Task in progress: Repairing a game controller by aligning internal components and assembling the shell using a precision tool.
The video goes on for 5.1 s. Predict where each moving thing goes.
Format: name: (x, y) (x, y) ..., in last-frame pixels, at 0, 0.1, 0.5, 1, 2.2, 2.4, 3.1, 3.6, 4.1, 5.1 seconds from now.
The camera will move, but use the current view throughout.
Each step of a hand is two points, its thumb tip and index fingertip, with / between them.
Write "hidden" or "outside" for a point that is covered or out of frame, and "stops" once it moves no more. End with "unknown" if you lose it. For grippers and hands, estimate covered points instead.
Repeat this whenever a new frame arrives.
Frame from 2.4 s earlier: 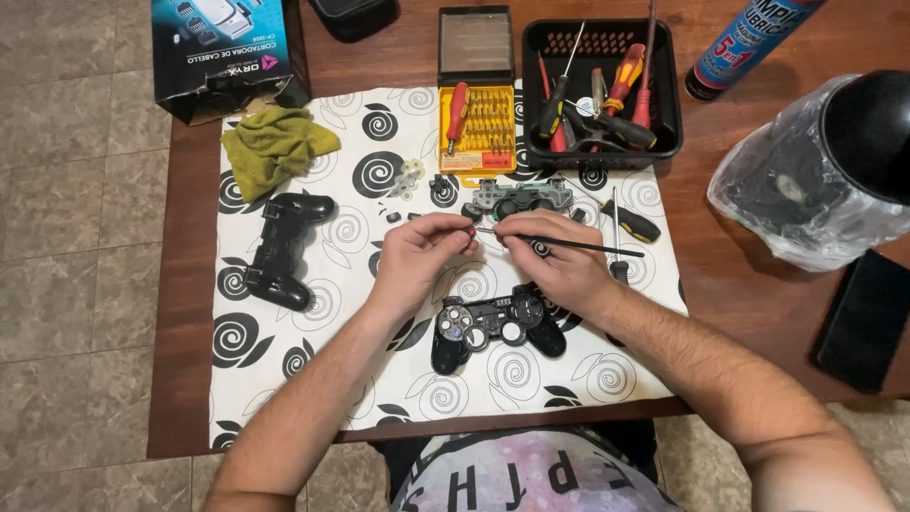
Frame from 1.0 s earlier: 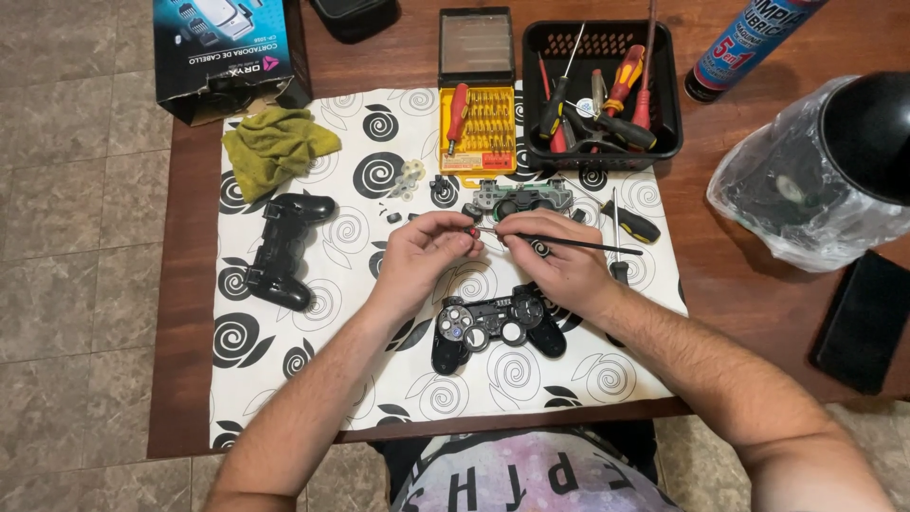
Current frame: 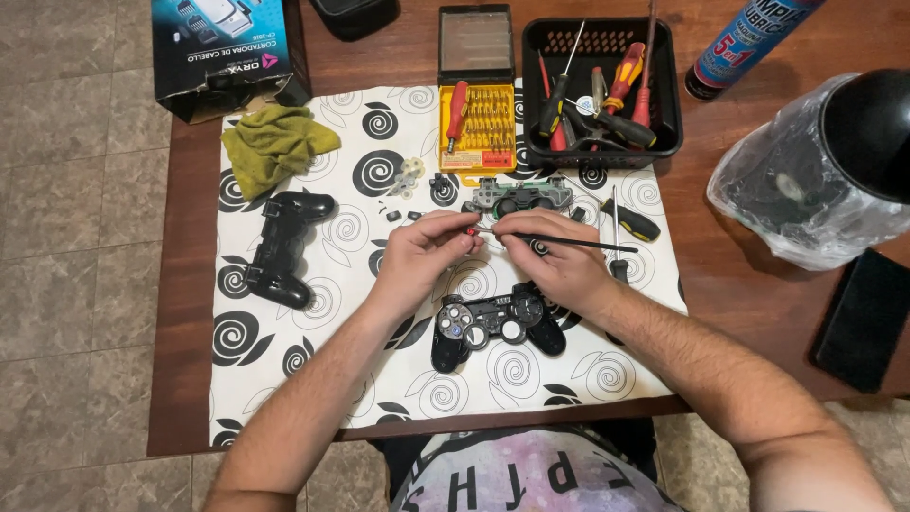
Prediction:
thin black paintbrush: (557, 240) (556, 241) (557, 239) (558, 239) (559, 238) (558, 220) (551, 230) (562, 218) (567, 213) (556, 230)
small red-marked controller button: (471, 230) (469, 231) (472, 231) (471, 231) (472, 234) (469, 231) (469, 233) (468, 230) (448, 216) (464, 225)
left hand: (470, 238)/(475, 217) (468, 242)/(468, 215) (468, 241)/(469, 221) (464, 232)/(475, 222) (466, 238)/(483, 236) (462, 235)/(480, 233) (472, 246)/(465, 225) (473, 241)/(465, 222) (452, 227)/(447, 211) (468, 236)/(456, 222)
right hand: (505, 233)/(496, 233) (503, 232)/(496, 232) (505, 233)/(497, 233) (505, 233)/(496, 232) (506, 234)/(498, 233) (517, 220)/(510, 219) (502, 234)/(497, 235) (513, 227)/(505, 225) (523, 218)/(515, 215) (508, 231)/(499, 230)

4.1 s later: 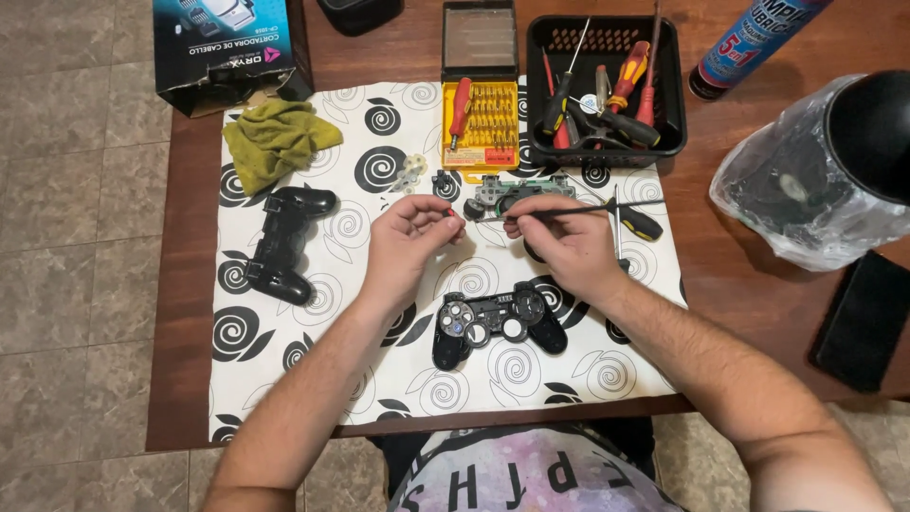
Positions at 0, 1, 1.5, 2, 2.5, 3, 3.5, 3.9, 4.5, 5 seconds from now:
thin black paintbrush: (570, 210) (560, 228) (576, 210) (577, 222) (564, 229) (565, 232) (570, 241) stops
small red-marked controller button: (451, 213) (466, 222) (461, 220) (474, 231) (477, 233) stops
left hand: (455, 224)/(449, 208) (470, 233)/(458, 219) (462, 226)/(456, 209) (476, 242)/(472, 219) stops
right hand: (526, 216)/(518, 212) (511, 228)/(502, 228) (517, 223)/(517, 214) (509, 227)/(515, 223) (506, 229)/(510, 227) (508, 229)/(510, 231) (506, 231)/(504, 232) stops

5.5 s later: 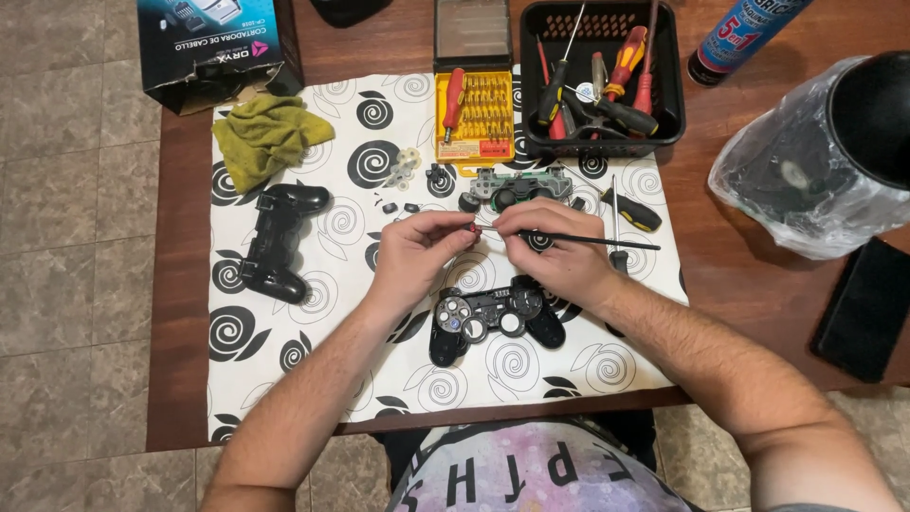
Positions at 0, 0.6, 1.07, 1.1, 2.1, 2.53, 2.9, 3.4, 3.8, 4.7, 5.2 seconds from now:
thin black paintbrush: (567, 238) (572, 228) (548, 243) (548, 243) (549, 242) (549, 244) stops
small red-marked controller button: (476, 229) (468, 223) (474, 233) (474, 233) (483, 242) (482, 239) (483, 244) (483, 241) (415, 218) (386, 232) (389, 230)
left hand: (470, 236)/(470, 215) (469, 230)/(465, 212) (474, 238)/(474, 223) (474, 239)/(476, 224) (485, 246)/(485, 230) (484, 245)/(481, 234) (484, 247)/(481, 239) (485, 244)/(487, 232) (418, 218)/(417, 209) (383, 241)/(389, 223) (384, 238)/(386, 220)
right hand: (503, 225)/(499, 233) (506, 220)/(505, 226) (501, 222)/(489, 214) (495, 228)/(488, 215) (489, 234)/(496, 227) (489, 236)/(495, 227) (488, 249)/(496, 230) (487, 241)/(495, 227) (491, 248)/(506, 238) stops

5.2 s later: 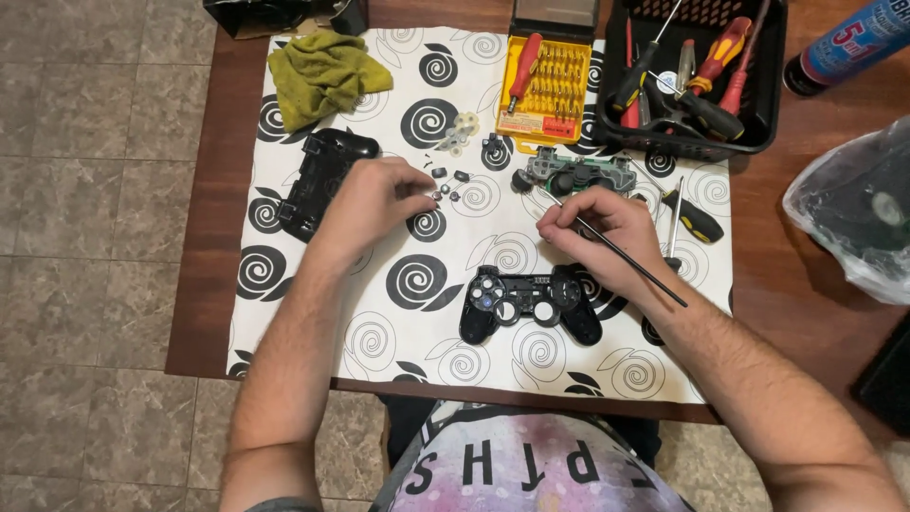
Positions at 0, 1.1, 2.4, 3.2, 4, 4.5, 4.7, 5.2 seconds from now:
thin black paintbrush: (609, 245) (569, 262) (564, 278) (591, 256) (577, 270) (616, 252) (614, 249) (613, 245)
small blue-marked controller button: (485, 302) hidden hidden (536, 230) (525, 242) (506, 224) stops
black controller front shell: (526, 294) (537, 249) (537, 253) (549, 273) (550, 287) stops
left hand: (429, 203)/(435, 185) (497, 222)/(498, 190) (504, 224)/(501, 198) (503, 250)/(513, 222) (523, 253)/(524, 235) (509, 237)/(511, 213) stops
right hand: (543, 230)/(558, 226) (529, 258)/(542, 236) (521, 240)/(534, 251) (541, 227)/(567, 238) (526, 241)/(549, 254) (547, 235)/(537, 236) stops

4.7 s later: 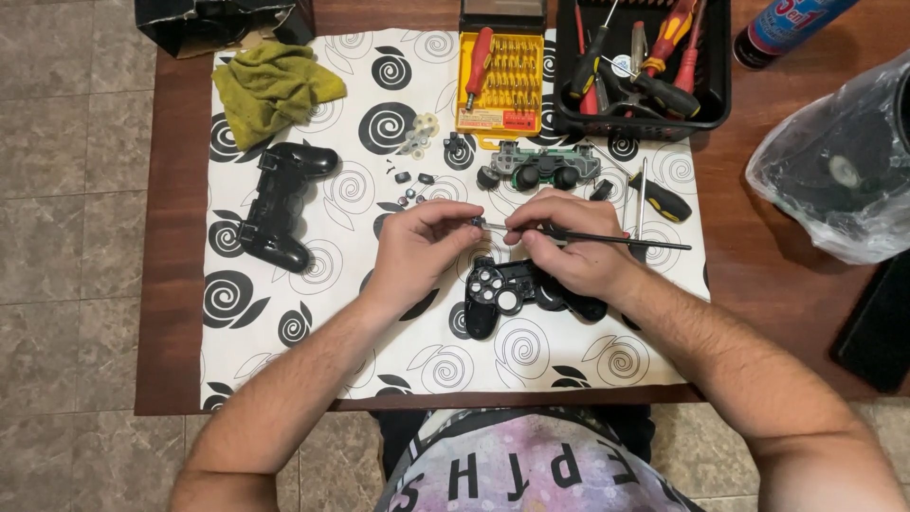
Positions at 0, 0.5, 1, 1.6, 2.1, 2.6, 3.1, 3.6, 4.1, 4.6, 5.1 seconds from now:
left hand: (481, 235)/(483, 211) (478, 230)/(482, 210) (477, 228)/(481, 210) (478, 227)/(481, 209) (478, 230)/(484, 210) (479, 231)/(485, 210) (486, 237)/(486, 214) (484, 235)/(481, 215) (484, 239)/(475, 220) stops

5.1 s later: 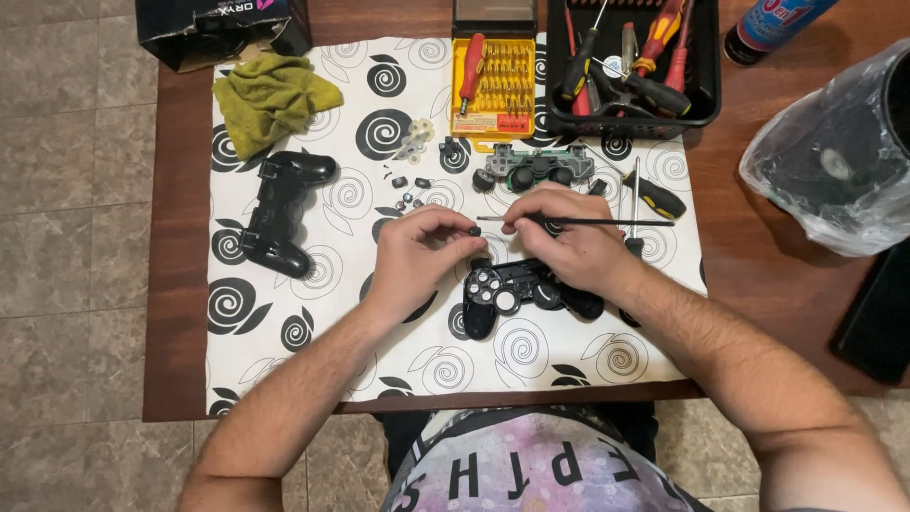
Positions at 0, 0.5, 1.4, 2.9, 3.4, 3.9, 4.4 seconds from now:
thin black paintbrush: (574, 220) (574, 223) (572, 229) (575, 220) (581, 216) (576, 221) (614, 190)
small blue-marked controller button: (475, 230) (467, 216) (470, 224) (470, 220) (470, 219) (477, 222) (539, 249)
left hand: (481, 245)/(474, 228) (479, 238)/(477, 211) (474, 237)/(458, 197) (471, 230)/(457, 201) (473, 232)/(458, 199) (470, 227)/(464, 206) (510, 247)/(517, 231)
right hand: (517, 217)/(506, 223) (525, 208)/(512, 205) (512, 225)/(501, 232) (514, 217)/(504, 226) (524, 210)/(510, 209) (531, 216)/(524, 211) (578, 170)/(560, 166)

